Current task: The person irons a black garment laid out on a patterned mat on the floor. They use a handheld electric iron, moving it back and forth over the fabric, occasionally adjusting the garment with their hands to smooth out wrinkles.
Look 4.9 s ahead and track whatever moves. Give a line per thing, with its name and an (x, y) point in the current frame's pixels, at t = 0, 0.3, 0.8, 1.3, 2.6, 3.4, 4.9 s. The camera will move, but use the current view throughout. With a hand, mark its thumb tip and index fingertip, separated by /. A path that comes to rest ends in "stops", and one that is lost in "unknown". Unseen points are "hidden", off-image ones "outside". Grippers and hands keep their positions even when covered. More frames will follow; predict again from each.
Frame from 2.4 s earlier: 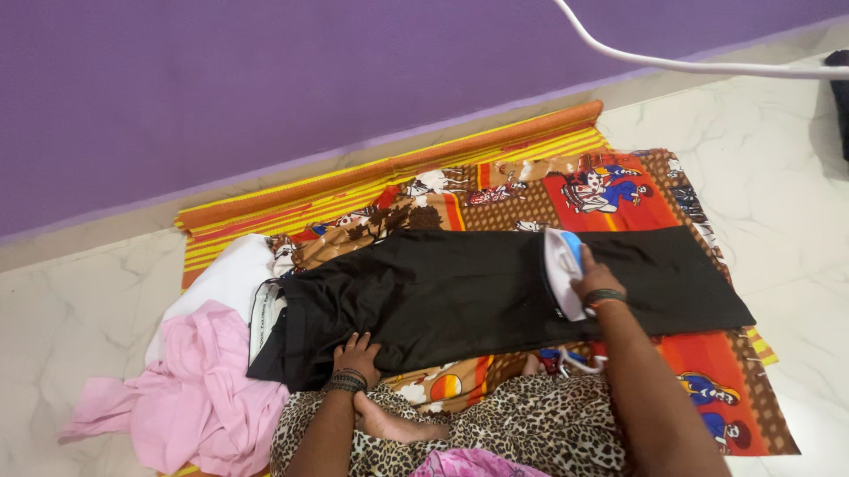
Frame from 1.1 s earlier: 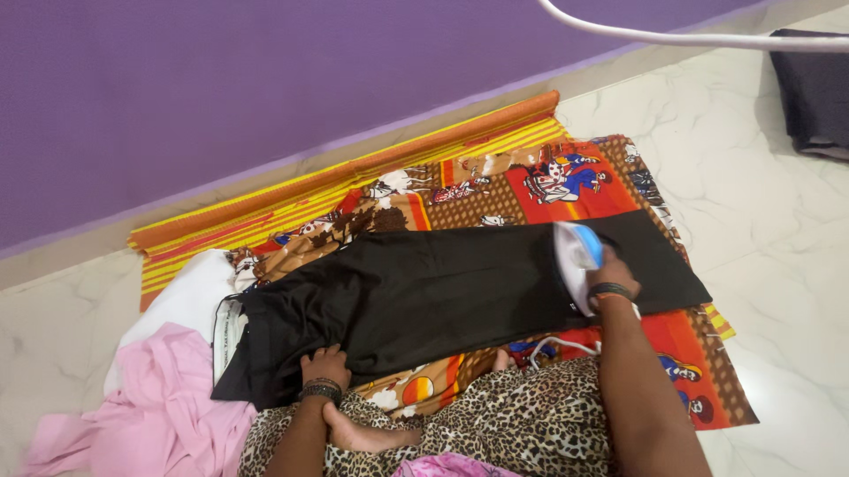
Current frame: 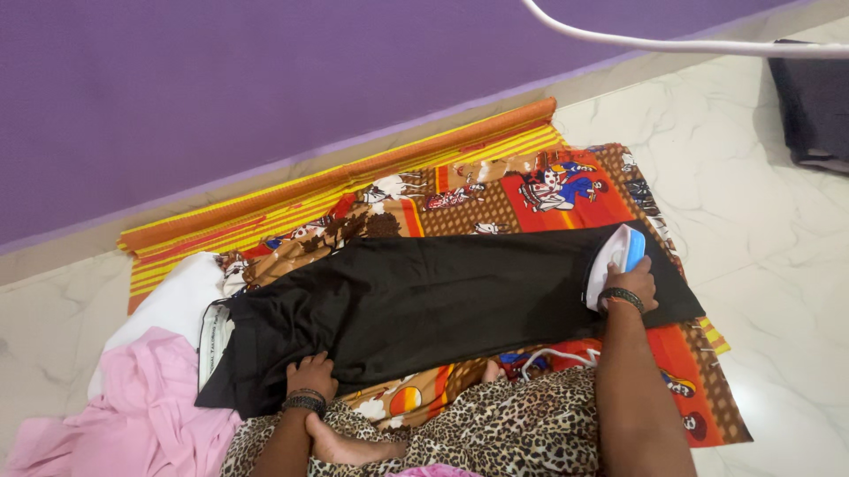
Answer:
white and blue electric iron: (614, 265) (606, 266) (633, 260) (652, 278) (480, 271) (400, 341) (393, 336)
left hand: (331, 381)/(329, 363) (330, 381)/(328, 363) (330, 380)/(327, 362) (329, 381)/(327, 361) (328, 381)/(326, 359) (329, 380)/(327, 359) (284, 381)/(257, 367)
right hand: (606, 265)/(645, 259) (597, 282)/(643, 250) (624, 273)/(660, 254) (637, 282)/(685, 276) (487, 291)/(495, 252) (428, 355)/(406, 315) (419, 351)/(415, 316)

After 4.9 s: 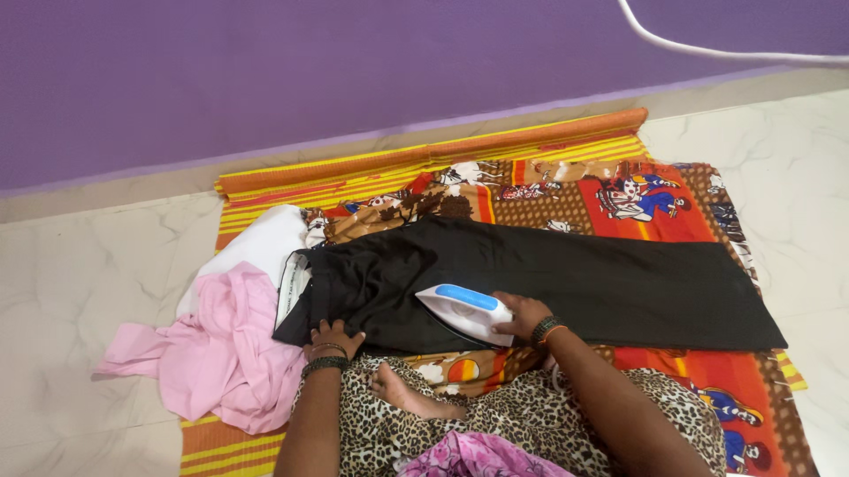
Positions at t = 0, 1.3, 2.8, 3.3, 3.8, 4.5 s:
white and blue electric iron: (468, 313) (452, 304) (455, 299) (452, 300) (455, 299) (412, 297)
left hand: (364, 336)/(340, 320) (341, 325)/(323, 318) (310, 332)/(291, 328) (291, 325)/(285, 324) (321, 335)/(288, 333) (319, 338)/(291, 329)
right hand: (493, 330)/(491, 298) (474, 329)/(459, 275) (469, 327)/(460, 275) (470, 325)/(463, 275) (469, 323)/(471, 272) (425, 317)/(434, 272)

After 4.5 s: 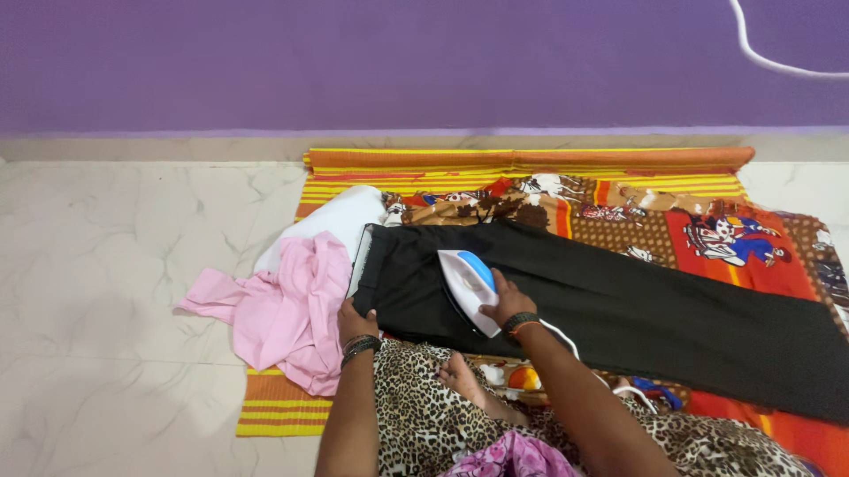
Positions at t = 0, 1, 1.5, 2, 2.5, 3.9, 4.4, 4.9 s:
white and blue electric iron: (471, 289) (434, 307) (512, 300) (569, 295) (543, 289) (546, 283) (545, 282) (601, 268)
black trousers: (554, 297) (554, 297) (554, 297) (554, 297) (554, 297) (568, 304) (569, 306) (555, 307)
left hand: (374, 312)/(349, 298) (370, 311)/(348, 298) (365, 316)/(345, 301) (363, 317)/(343, 297) (422, 275)/(413, 254) (455, 232)/(454, 229) (498, 281)/(490, 250) (419, 269)/(396, 242)
right hand: (481, 310)/(496, 268) (452, 330)/(454, 286) (521, 322)/(535, 286) (565, 316)/(598, 289) (548, 310)/(571, 280) (555, 304)/(570, 275) (553, 303)/(570, 273) (594, 289)/(629, 269)

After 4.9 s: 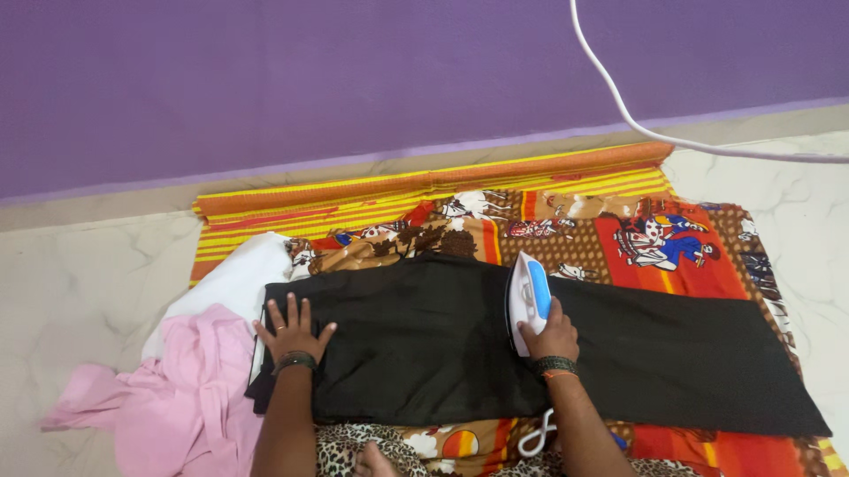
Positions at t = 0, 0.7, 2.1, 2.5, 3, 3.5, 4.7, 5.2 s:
white and blue electric iron: (528, 301) (415, 340) (350, 342) (340, 369) (318, 383) (403, 371) (453, 311) (528, 324)
left hand: (335, 327)/(305, 298) (306, 386)/(274, 362) (298, 382)/(278, 361) (294, 382)/(279, 360) (286, 384)/(278, 361) (281, 382)/(276, 360) (444, 376)/(435, 335) (429, 394)/(421, 346)
right hand: (522, 325)/(556, 299) (434, 367)/(441, 319) (362, 370)/(373, 321) (364, 403)/(370, 349) (342, 410)/(337, 357) (418, 401)/(427, 350) (458, 338)/(481, 296) (534, 354)/(555, 313)

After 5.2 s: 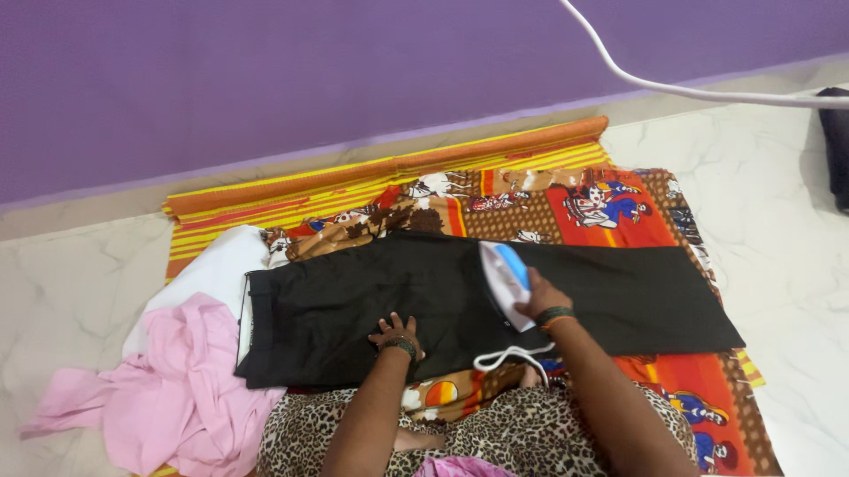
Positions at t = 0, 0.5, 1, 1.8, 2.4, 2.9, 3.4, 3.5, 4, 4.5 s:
white and blue electric iron: (507, 282) (573, 284) (505, 305) (631, 289) (654, 287) (599, 289) (673, 281) (671, 279) (698, 291) (733, 349)
left hand: (424, 358)/(410, 317) (424, 356)/(410, 316) (424, 351)/(410, 314) (425, 348)/(412, 310) (425, 348)/(413, 311) (424, 348)/(412, 312) (424, 349)/(412, 312) (423, 349)/(411, 312) (425, 347)/(412, 310) (440, 349)/(432, 312)
right hand: (515, 308)/(529, 270) (574, 304)/(600, 273) (531, 325)/(526, 288) (624, 307)/(657, 291) (643, 300)/(680, 296) (611, 309)/(628, 284) (661, 289)/(702, 286) (660, 288)/(702, 283) (687, 298)/(729, 300) (727, 364)/(769, 365)

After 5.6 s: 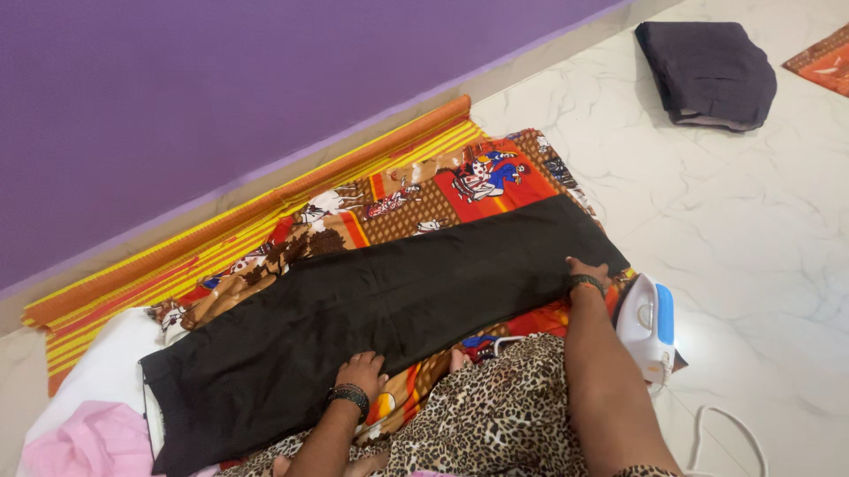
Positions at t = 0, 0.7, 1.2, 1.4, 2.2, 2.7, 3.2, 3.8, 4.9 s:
white and blue electric iron: (647, 327) (647, 327) (647, 327) (647, 327) (647, 327) (647, 327) (647, 327) (647, 327) (634, 309)
black trousers: (381, 310) (386, 309) (374, 306) (382, 308) (380, 313) (351, 329) (351, 324) (355, 312) (355, 312)
left hand: (384, 379)/(380, 357) (385, 378)/(381, 356) (345, 333)/(349, 329) (368, 348)/(335, 339) (162, 358)/(175, 329) outside outside (334, 357)/(314, 333) (369, 377)/(356, 351)
right hand: (566, 258)/(607, 267) (564, 252)/(597, 273) (386, 390)/(374, 366) (387, 412)/(378, 383) (414, 330)/(422, 309) (419, 340)/(425, 317) (418, 352)/(420, 328) (435, 325)/(443, 294) (636, 323)/(668, 295)

